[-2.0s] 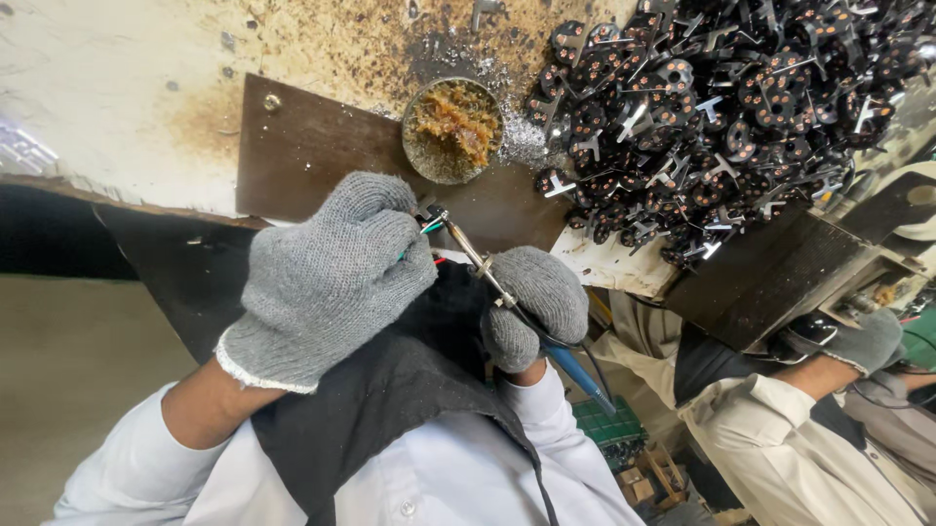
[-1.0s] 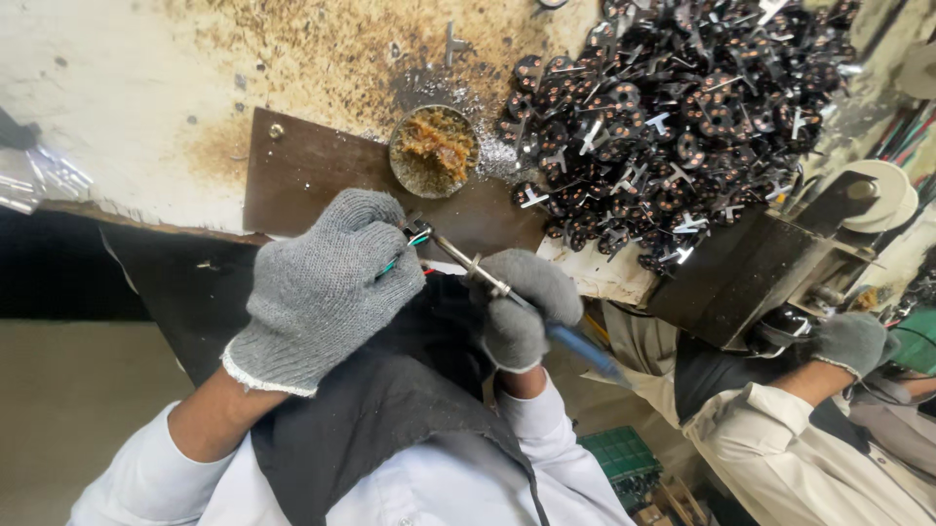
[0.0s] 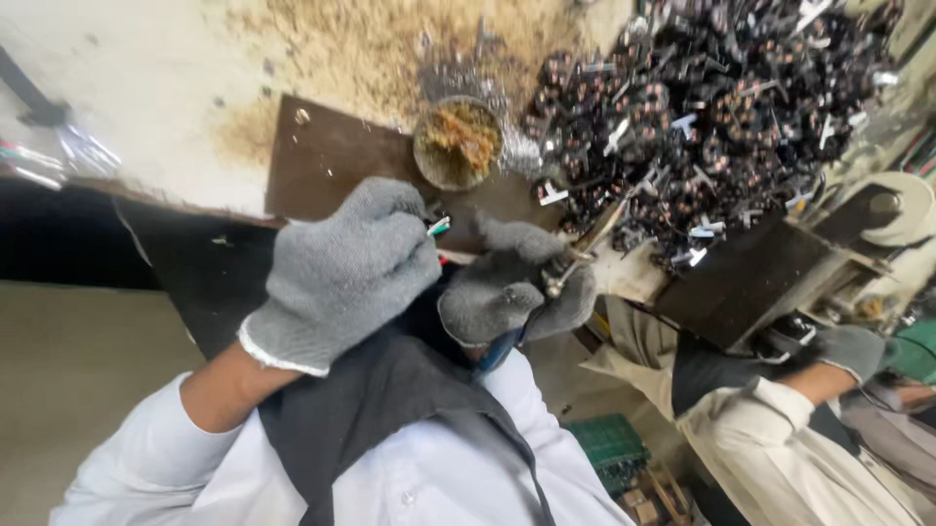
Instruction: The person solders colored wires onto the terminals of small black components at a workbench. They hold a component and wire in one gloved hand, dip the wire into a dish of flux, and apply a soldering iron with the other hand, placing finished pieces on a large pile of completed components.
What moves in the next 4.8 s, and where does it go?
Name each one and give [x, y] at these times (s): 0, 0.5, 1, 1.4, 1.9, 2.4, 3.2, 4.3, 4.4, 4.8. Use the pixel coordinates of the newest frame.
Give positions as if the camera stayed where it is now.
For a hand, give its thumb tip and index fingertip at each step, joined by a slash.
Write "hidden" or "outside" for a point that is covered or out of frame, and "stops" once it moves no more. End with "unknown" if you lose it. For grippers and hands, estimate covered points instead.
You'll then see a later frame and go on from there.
blue-handled soldering iron: [541, 292] [575, 323] [567, 286] [516, 286] [532, 273] [507, 272] [455, 265] [512, 304] [501, 312] [500, 310]
black cable with colored wires: [433, 234] [408, 245] [430, 268] [445, 303] [431, 255] [385, 243] [409, 224] [395, 248] [393, 255] [397, 256]
small round black component: [437, 221] [434, 216] [437, 248] [437, 245] [437, 240] [418, 240] [422, 232] [418, 220] stops
left hand: [439, 249]/[418, 240] [433, 242]/[419, 222] [428, 305]/[426, 283] [431, 317]/[430, 308] [425, 267]/[420, 254] [426, 228]/[411, 225] [404, 238]/[404, 231] [413, 245]/[389, 242] [417, 250]/[394, 242] [420, 249]/[396, 247]
right hand: [471, 280]/[476, 257] [510, 282]/[531, 261] [497, 282]/[539, 258] [455, 303]/[517, 279] [482, 257]/[546, 249] [428, 253]/[455, 229] [409, 243]/[438, 235] [478, 304]/[488, 273] [475, 305]/[486, 275] [483, 306]/[488, 274]

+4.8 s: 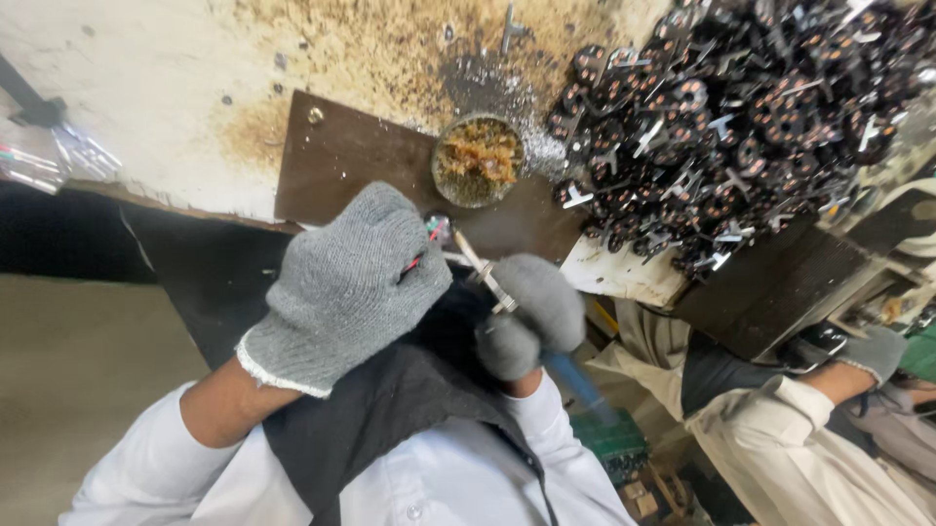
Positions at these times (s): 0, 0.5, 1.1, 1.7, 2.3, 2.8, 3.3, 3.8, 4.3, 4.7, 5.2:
blue-handled soldering iron: [516, 316] [531, 302] [535, 313] [527, 312] [538, 301] [507, 305] [578, 269] [531, 258] [493, 238] [487, 247] [476, 244]
black cable with colored wires: [415, 260] [417, 251] [415, 256] [416, 250] [420, 250] [420, 246] [420, 243] [414, 234] [375, 237] [368, 212] [377, 225]
small round black component: [437, 226] [436, 218] [439, 221] [439, 219] [441, 218] [440, 215] [441, 217] [434, 207] [395, 206] [391, 185] [400, 193]
left hand: [440, 253]/[415, 251] [437, 247]/[414, 244] [445, 252]/[415, 247] [439, 248]/[410, 245] [438, 248]/[419, 239] [445, 240]/[419, 236] [451, 234]/[429, 226] [418, 229]/[402, 232] [398, 225]/[368, 231] [392, 205]/[360, 213] [403, 209]/[372, 216]
right hand: [499, 311]/[504, 278] [485, 292]/[484, 267] [493, 312]/[486, 283] [495, 302]/[489, 277] [496, 298]/[491, 270] [492, 296]/[495, 270] [560, 277]/[547, 245] [514, 224]/[544, 217] [471, 233]/[479, 198] [469, 244]/[471, 217] [466, 237]/[467, 193]

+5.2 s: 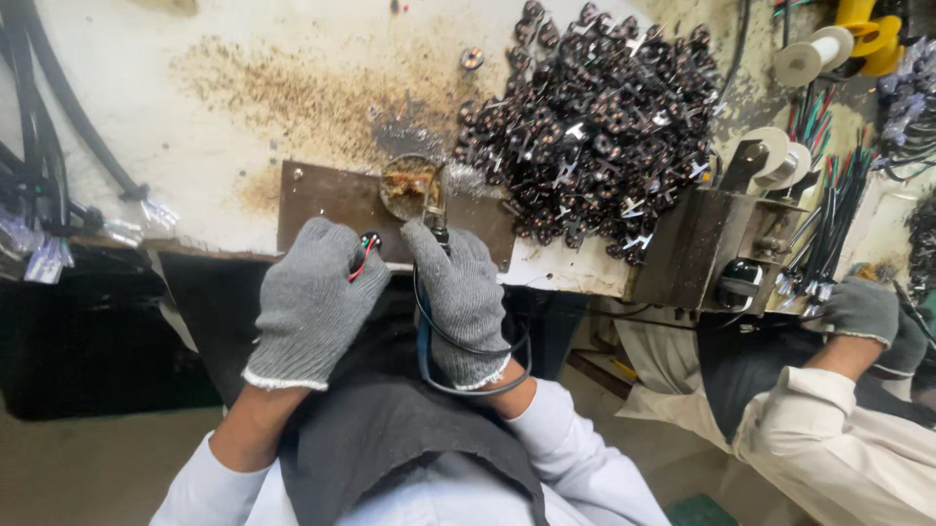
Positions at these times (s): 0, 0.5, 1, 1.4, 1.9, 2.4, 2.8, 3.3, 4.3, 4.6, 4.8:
blue-handled soldering iron: [434, 266] [443, 282] [450, 274] [447, 273] [434, 260] [484, 268] [481, 312] [469, 302] [499, 301] [499, 286] [508, 279]
black cable with colored wires: [358, 267] [364, 268] [349, 244] [472, 222] hidden hidden hidden hidden hidden hidden hidden
small round black component: [371, 241] [376, 242] [376, 224] [505, 175] hidden hidden hidden hidden hidden hidden hidden
black cable with colored wires: [70, 117] [70, 117] [70, 117] [70, 117] [70, 117] [46, 32] [252, 176] [423, 295] [412, 304] [409, 306] [358, 260]
left hand: [375, 252]/[354, 262] [379, 257]/[359, 262] [363, 247]/[330, 224] [399, 252]/[417, 221] outside [111, 99]/[87, 99] [416, 345]/[427, 312] [415, 329]/[414, 303] [400, 308]/[403, 304] [403, 307]/[399, 302] [376, 253]/[369, 256]
right hand: [428, 266]/[415, 226] [436, 276]/[419, 246] [436, 277]/[420, 262] [427, 265]/[430, 250] [411, 257]/[434, 234] [473, 256]/[483, 236] [456, 319]/[455, 294] [423, 330]/[447, 294] [455, 313]/[490, 265] [454, 290]/[495, 245] [471, 273]/[510, 247]

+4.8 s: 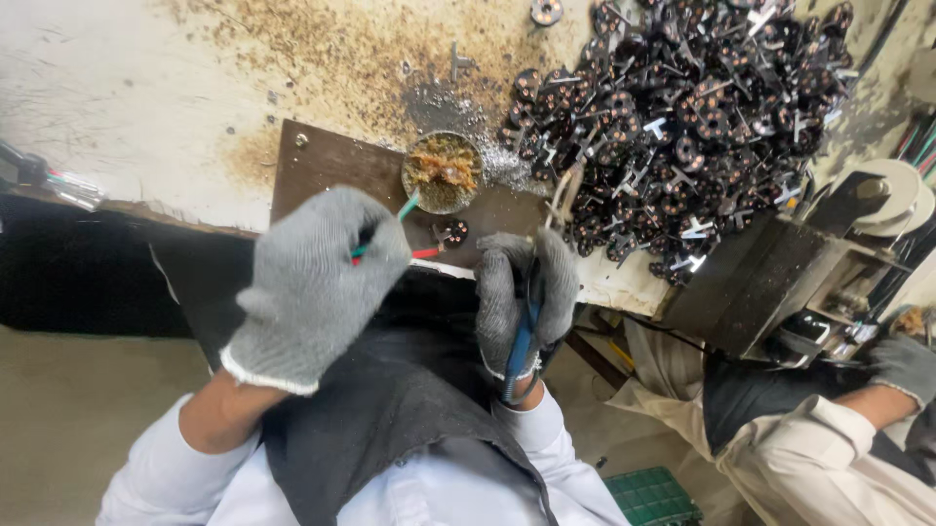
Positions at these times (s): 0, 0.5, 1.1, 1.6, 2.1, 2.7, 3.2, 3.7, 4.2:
blue-handled soldering iron: [537, 278] [479, 277] [525, 333] [500, 342] [514, 327] [494, 345] [519, 323] [522, 318] [568, 291]
black cable with colored wires: [369, 245] [359, 250] [405, 270] [407, 270] [410, 269] [413, 267] [415, 263] stops
small round black component: [453, 232] [444, 236] [432, 237] stops
left hand: [390, 231]/[381, 235] [391, 238]/[387, 229] [421, 275]/[409, 262] [424, 278]/[408, 264] [427, 274]/[410, 264] [425, 272]/[406, 271] [423, 272]/[408, 265] stops
right hand: [494, 261]/[547, 243] [450, 253]/[463, 236] [484, 314]/[487, 300] [481, 329]/[487, 301] [489, 330]/[490, 298] [477, 330]/[486, 306] [483, 321]/[488, 298] [487, 318]/[491, 298] [555, 308]/[537, 283]

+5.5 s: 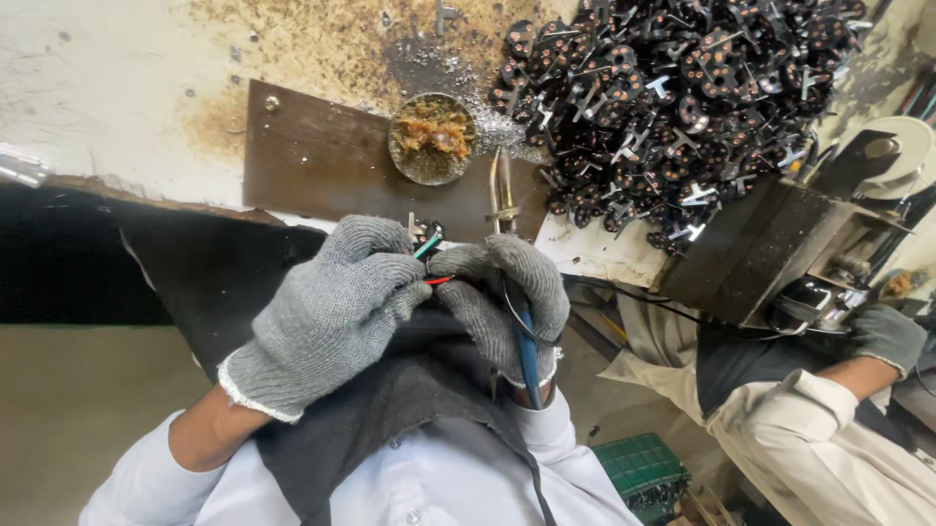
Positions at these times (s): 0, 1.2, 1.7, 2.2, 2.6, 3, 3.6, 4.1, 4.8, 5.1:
blue-handled soldering iron: [512, 270] [490, 273] [471, 259] [470, 254] [469, 256] [470, 266] [474, 265] [530, 294] [509, 307] [512, 300]
black cable with colored wires: [418, 259] [380, 253] [379, 263] [420, 245] [424, 243] [405, 213] [411, 225] [400, 241] stops
small round black component: [427, 235] [410, 226] [421, 225] [428, 227] [433, 232] [419, 223] stops
left hand: [418, 296]/[417, 269] [407, 240]/[393, 238] [407, 245]/[401, 233] [406, 252]/[407, 231] [410, 248]/[413, 231] [394, 220]/[384, 208] [411, 246]/[395, 236] [415, 250]/[391, 237] stops
right hand: [451, 288]/[481, 255] [416, 262]/[450, 237] [429, 241]/[447, 235] [428, 238]/[445, 223] [414, 240]/[444, 225] [414, 240]/[450, 236] [430, 241]/[446, 232] [482, 274]/[489, 267] [457, 306]/[463, 281] [464, 297]/[463, 279]

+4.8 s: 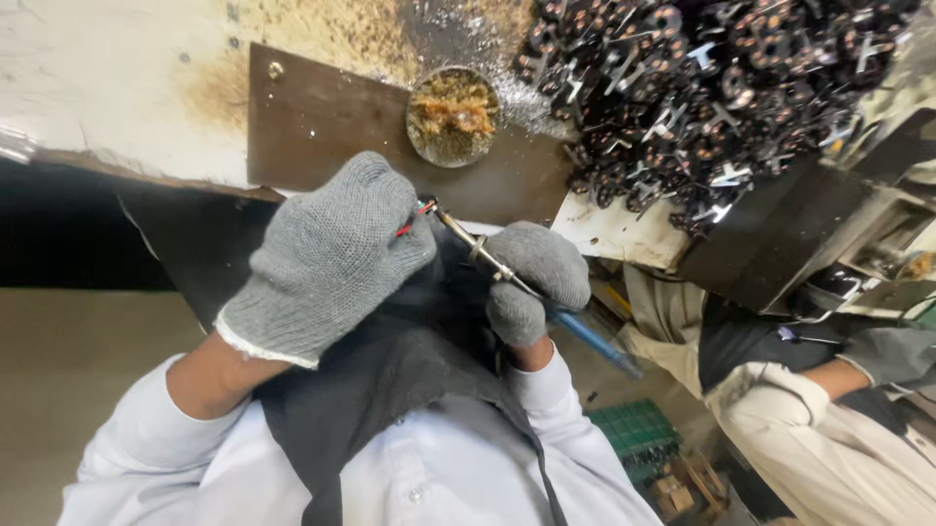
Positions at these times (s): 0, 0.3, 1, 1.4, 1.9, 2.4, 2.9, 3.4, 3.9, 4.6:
blue-handled soldering iron: [524, 288] [526, 280] [520, 283] [502, 285] [518, 261] [519, 254] [654, 276] [605, 261] [535, 218] [493, 243]
black cable with colored wires: [408, 226] [406, 222] [408, 223] [402, 202] [395, 186] [396, 185] [400, 189] [403, 199] [407, 211] [393, 201]
small round black component: [426, 205] [427, 203] [429, 202] [425, 189] [422, 175] [422, 173] [425, 180] [430, 187] [434, 196] [429, 184]
left hand: [424, 230]/[398, 223] [424, 227]/[396, 218] [427, 230]/[400, 216] [427, 206]/[394, 196] [428, 190]/[392, 181] [431, 190]/[393, 179] [429, 194]/[395, 182] [433, 195]/[396, 192] [430, 211]/[399, 203] [418, 198]/[391, 183]
right hand: [470, 286]/[476, 259] [477, 277]/[475, 257] [473, 271]/[477, 249] [466, 284]/[474, 234] [473, 249]/[475, 213] [477, 244]/[475, 212] [623, 209]/[634, 176] [593, 211]/[630, 195] [506, 195]/[523, 178] [484, 201]/[498, 184]

